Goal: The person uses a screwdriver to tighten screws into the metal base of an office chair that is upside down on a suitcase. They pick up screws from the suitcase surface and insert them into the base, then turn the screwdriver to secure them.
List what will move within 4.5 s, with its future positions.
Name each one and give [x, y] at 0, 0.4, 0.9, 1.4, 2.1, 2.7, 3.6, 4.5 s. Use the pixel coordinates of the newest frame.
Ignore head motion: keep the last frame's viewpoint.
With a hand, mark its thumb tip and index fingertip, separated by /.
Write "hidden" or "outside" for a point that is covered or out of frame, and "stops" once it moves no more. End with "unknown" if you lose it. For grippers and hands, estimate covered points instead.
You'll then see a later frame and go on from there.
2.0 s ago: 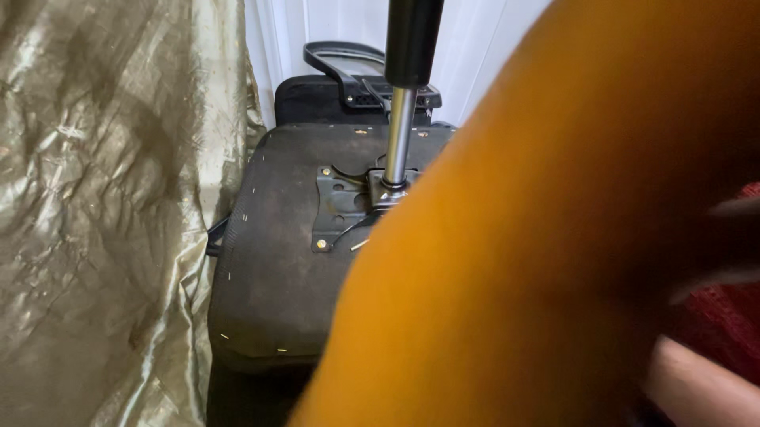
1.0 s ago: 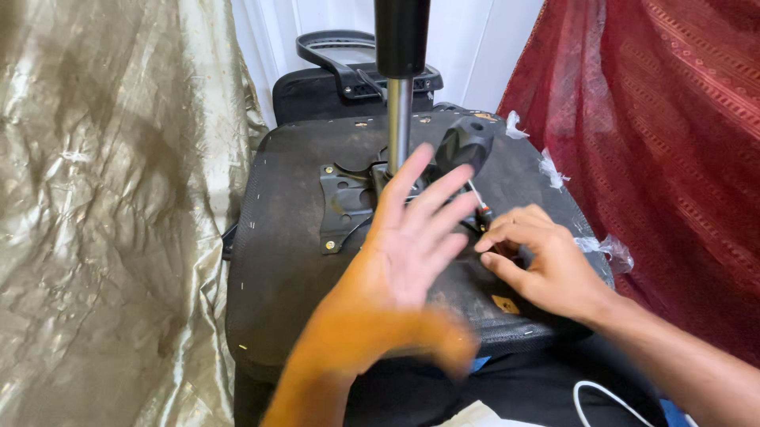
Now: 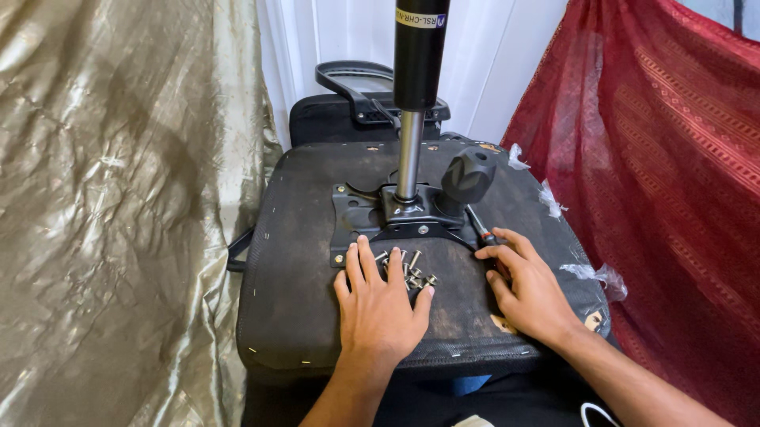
red and black screwdriver: [488, 240] [503, 229] [559, 178] [538, 189] [527, 183] [528, 182] [534, 181] [535, 185]
left hand: [428, 290]/[390, 248] [431, 289]/[386, 233] [492, 262]/[487, 224] [488, 247]/[487, 228] [487, 251]/[483, 242] [487, 253]/[486, 241] [453, 260]/[476, 226] [484, 245]/[497, 219]
right hand: [492, 276]/[483, 258] [514, 248]/[514, 228] [567, 180]/[603, 153] [551, 170]/[579, 126] [537, 166]/[568, 127] [540, 167]/[571, 124] [542, 168]/[569, 122] [537, 161]/[566, 130]

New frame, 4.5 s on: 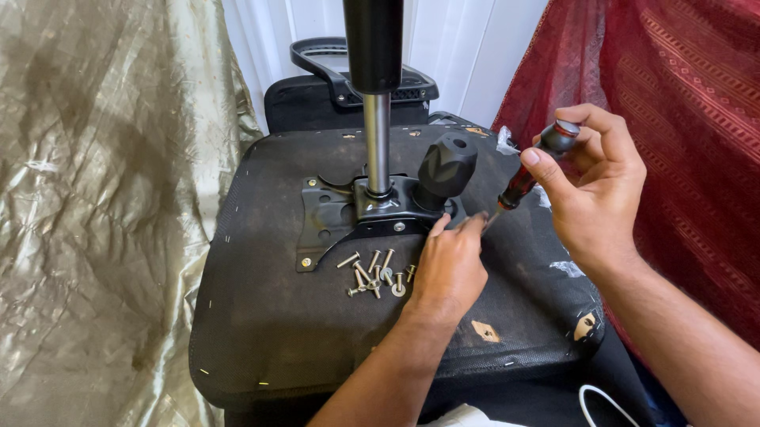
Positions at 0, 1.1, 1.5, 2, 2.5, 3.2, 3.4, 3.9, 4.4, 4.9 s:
left hand: [470, 244]/[484, 215] [470, 241]/[476, 215] [477, 245]/[473, 212] [469, 244]/[472, 226] [472, 244]/[474, 213] [466, 247]/[474, 218] stops
right hand: [527, 152]/[560, 116] [528, 148]/[536, 110] [537, 148]/[537, 112] [544, 149]/[545, 113] [524, 151]/[533, 126] [531, 149]/[540, 123] [528, 156]/[538, 130] [549, 164]/[548, 129] [527, 157]/[538, 129] [544, 151]/[528, 123]

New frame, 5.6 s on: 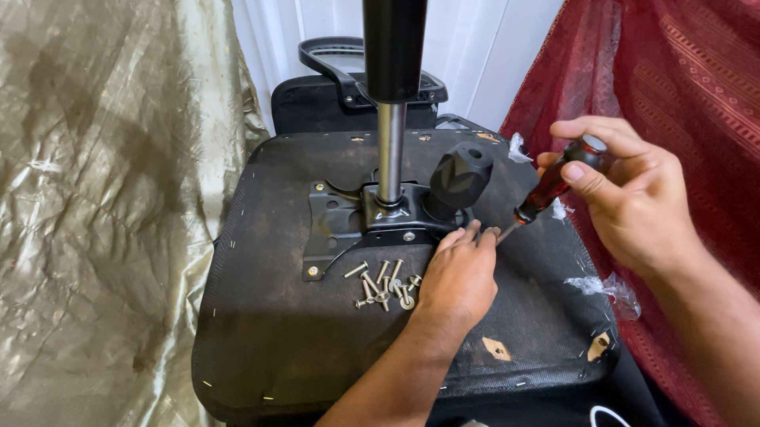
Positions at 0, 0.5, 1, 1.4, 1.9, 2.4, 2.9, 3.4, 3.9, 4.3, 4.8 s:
red and black screwdriver: [540, 196] [547, 196] [542, 193] [542, 195] [539, 196] [540, 198] [549, 196] [536, 199] [539, 194] [524, 191] [531, 185]
right hand: [564, 168]/[560, 133] [567, 159]/[579, 125] [571, 160]/[569, 120] [548, 164]/[565, 123] [565, 174]/[562, 129] [561, 166]/[570, 132] [570, 155]/[582, 128] [568, 182]/[569, 131] [553, 157]/[567, 122] [552, 159]/[548, 117] [537, 145]/[554, 109]

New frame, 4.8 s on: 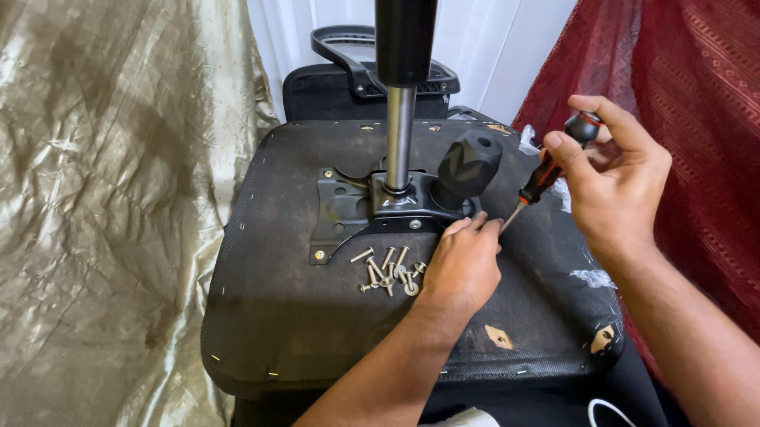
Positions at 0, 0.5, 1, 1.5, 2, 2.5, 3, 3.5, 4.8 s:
red and black screwdriver: [543, 178] [549, 178] [571, 198] [572, 202] [565, 199] [561, 193] [563, 197] [561, 193] [566, 191]
left hand: [493, 245]/[497, 222] [496, 248]/[501, 225] [495, 250]/[501, 227] [495, 250]/[501, 231] [493, 250]/[498, 214] [490, 257]/[498, 216] [489, 255]/[496, 206] [492, 246]/[500, 212] [491, 244]/[501, 214]
right hand: [551, 138]/[570, 101] [583, 146]/[585, 106] [602, 166]/[620, 137] [614, 183]/[628, 140] [603, 159]/[615, 130] [624, 150]/[604, 120] [603, 152]/[601, 130] [629, 148]/[603, 121] [604, 147]/[605, 129]

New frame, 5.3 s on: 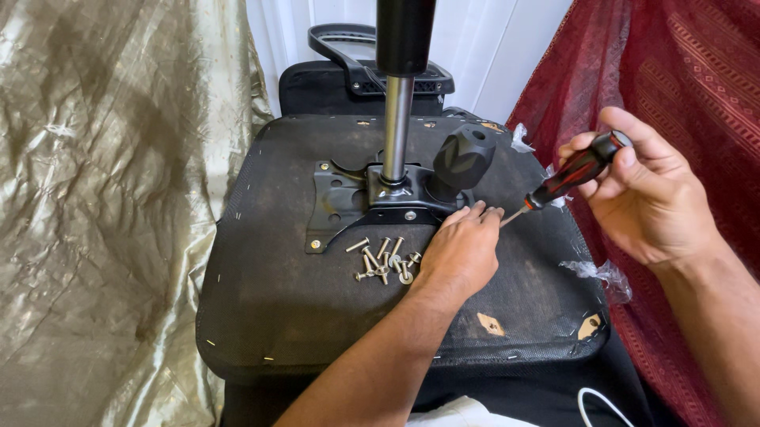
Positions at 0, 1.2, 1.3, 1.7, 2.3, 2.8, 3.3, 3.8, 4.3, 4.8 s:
right hand: [621, 151]/[611, 121] [615, 135]/[603, 124] [593, 136]/[591, 119] [607, 143]/[598, 121] [592, 139]/[599, 122] [623, 140]/[611, 113] [605, 136]/[604, 115] [638, 143]/[627, 127] [620, 131]/[612, 115] [597, 135]/[600, 122]

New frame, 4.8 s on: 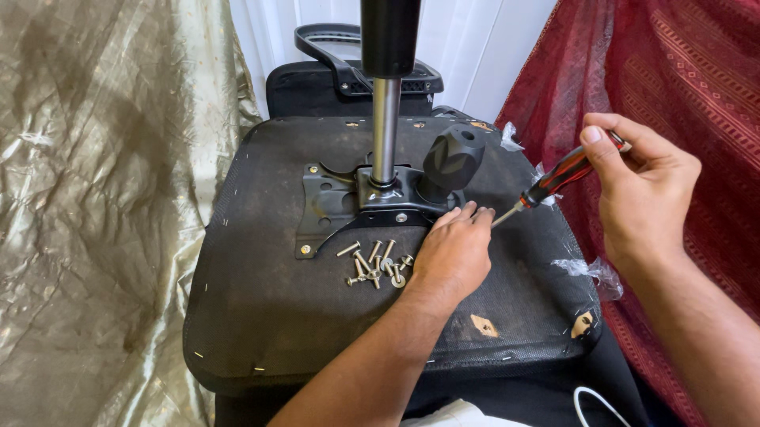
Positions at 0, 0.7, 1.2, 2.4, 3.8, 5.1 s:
right hand: [586, 133]/[589, 119] [605, 138]/[590, 112] [618, 133]/[608, 117] [618, 132]/[610, 129] [604, 139]/[606, 125] [581, 143]/[587, 120]

